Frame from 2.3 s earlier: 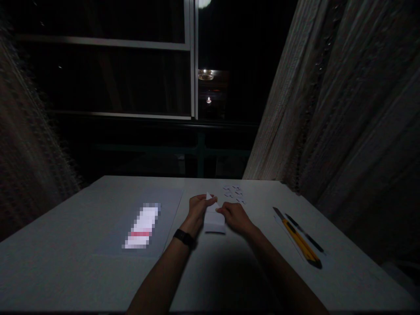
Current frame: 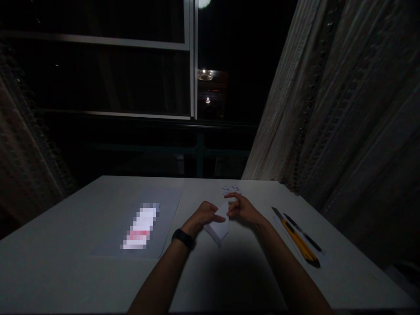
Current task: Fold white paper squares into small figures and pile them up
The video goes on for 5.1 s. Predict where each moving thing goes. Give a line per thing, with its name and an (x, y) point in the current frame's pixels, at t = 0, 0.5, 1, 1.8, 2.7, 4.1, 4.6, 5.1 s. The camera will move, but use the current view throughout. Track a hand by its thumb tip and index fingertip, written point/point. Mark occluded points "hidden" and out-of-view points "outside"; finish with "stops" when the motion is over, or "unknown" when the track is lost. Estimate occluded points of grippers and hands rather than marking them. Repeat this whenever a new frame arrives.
folded white paper: (220, 224) (221, 235) (223, 236) (224, 234) (242, 232) (248, 234) (250, 232) (241, 221)
left hand: (225, 220)/(221, 220) (229, 234)/(218, 229) (229, 240)/(225, 236) (235, 220)/(222, 226) (234, 220)/(230, 219) (235, 221)/(232, 218) (228, 222)/(227, 218) (231, 208)/(231, 208)
right hand: (228, 215)/(226, 199) (233, 226)/(224, 209) (238, 227)/(230, 210) (234, 214)/(237, 215) (238, 221)/(241, 224) (243, 222)/(245, 224) (246, 222)/(248, 224) (240, 213)/(242, 215)

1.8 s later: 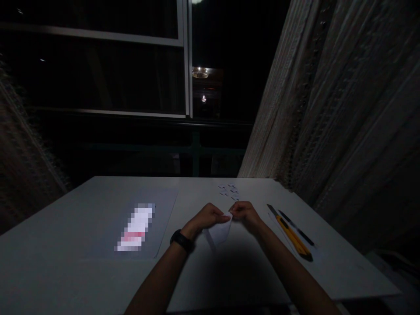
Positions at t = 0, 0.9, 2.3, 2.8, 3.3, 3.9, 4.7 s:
folded white paper: (220, 232) (237, 229) (243, 231) (245, 230) (236, 219) (228, 217) (222, 201)
left hand: (230, 218)/(218, 225) (229, 218)/(225, 217) (231, 219)/(227, 216) (223, 220)/(223, 216) (227, 206)/(227, 206) (221, 199)/(218, 207) (223, 205)/(209, 189)
right hand: (229, 212)/(233, 213) (233, 219)/(236, 222) (238, 220)/(240, 222) (241, 220)/(243, 221) (235, 210)/(237, 213) (235, 210)/(236, 213) (231, 205)/(230, 199)

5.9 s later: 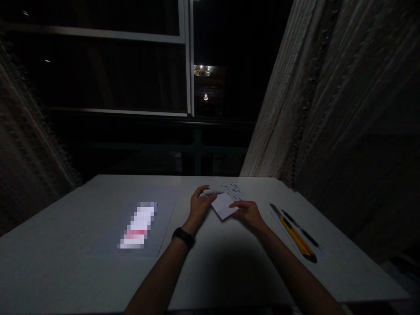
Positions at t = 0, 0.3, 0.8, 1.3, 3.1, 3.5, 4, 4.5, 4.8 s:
folded white paper: (223, 204) (222, 201) (224, 199) (225, 209) (222, 212) (219, 222) (222, 222) (231, 223) (231, 223)
left hand: (216, 195)/(210, 187) (216, 195)/(210, 189) (221, 201)/(213, 189) (224, 208)/(223, 193) (220, 200)/(219, 198) (219, 196)/(218, 202) (224, 206)/(219, 194) (228, 216)/(226, 208) (227, 216)/(222, 211)
right hand: (231, 214)/(231, 207) (231, 208)/(232, 206) (237, 200)/(238, 202) (231, 207)/(234, 203) (226, 202)/(227, 210) (219, 215)/(224, 221) (223, 213)/(225, 219) (231, 216)/(235, 220) (232, 216)/(236, 220)

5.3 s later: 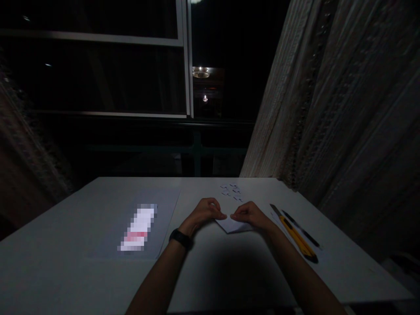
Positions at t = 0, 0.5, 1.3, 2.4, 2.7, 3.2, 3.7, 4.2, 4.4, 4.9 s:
folded white paper: (232, 225) (237, 216) (229, 218) (228, 208) (228, 212) (228, 210) (227, 214) (226, 217) (224, 213) (225, 202)
left hand: (226, 217)/(219, 212) (219, 209)/(214, 206) (220, 198)/(220, 206) (224, 204)/(224, 201) (226, 206)/(226, 205) (227, 208)/(223, 212) (225, 206)/(223, 204) (226, 208)/(227, 208) (229, 210)/(227, 201) (219, 199)/(218, 193)
right hand: (232, 218)/(236, 221) (240, 210)/(243, 214) (237, 215)/(235, 217) (232, 204)/(230, 200) (234, 203)/(234, 201) (236, 205)/(234, 202) (237, 209)/(233, 204) (238, 211)/(232, 204) (235, 208)/(231, 201) (237, 203)/(235, 197)

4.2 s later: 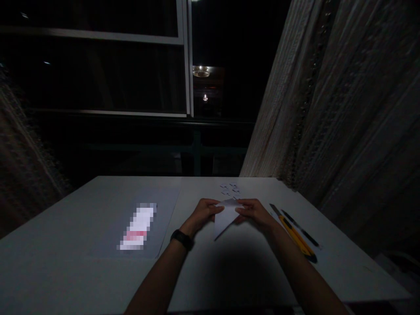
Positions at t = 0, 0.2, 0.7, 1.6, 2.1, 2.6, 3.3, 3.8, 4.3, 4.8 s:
folded white paper: (226, 216) (224, 212) (225, 202) (221, 222) (221, 205) (218, 191) (230, 196) (232, 193) (230, 189) (229, 189)
left hand: (225, 208)/(226, 207) (228, 210)/(226, 201) (219, 199)/(218, 193) (219, 213)/(221, 210) (209, 194)/(217, 197) (221, 201)/(224, 202) (224, 204)/(224, 201) (222, 203)/(224, 195) (219, 200)/(219, 191) (218, 200)/(219, 192)
right hand: (237, 211)/(231, 204) (235, 208)/(230, 201) (236, 203)/(234, 196) (237, 214)/(230, 207) (241, 207)/(238, 203) (229, 206)/(228, 201) (229, 205)/(230, 206) (229, 202)/(231, 202) (226, 196)/(230, 196) (227, 197)/(227, 195)

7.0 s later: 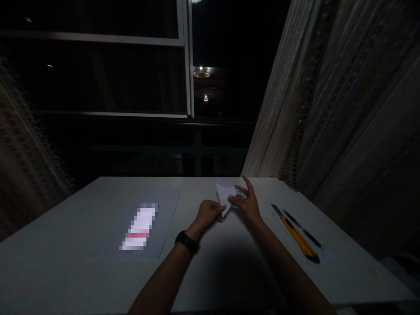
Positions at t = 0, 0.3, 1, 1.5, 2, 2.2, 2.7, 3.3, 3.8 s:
folded white paper: (226, 196) (230, 198) (237, 192) (239, 190) (239, 190) (239, 190) (237, 190) (228, 187) (233, 187)
left hand: (227, 207)/(223, 217) (229, 211)/(225, 220) (225, 203)/(228, 198) (226, 203)/(227, 196) (226, 203)/(228, 198) (227, 203)/(227, 197) (227, 201)/(225, 195) (219, 196)/(216, 191) (222, 200)/(222, 192)
right hand: (230, 199)/(239, 180) (226, 203)/(226, 203) (234, 196)/(232, 193) (235, 195)/(234, 192) (235, 195)/(235, 192) (235, 195)/(234, 193) (233, 197)/(232, 194) (231, 199)/(236, 192) (223, 191)/(224, 190)

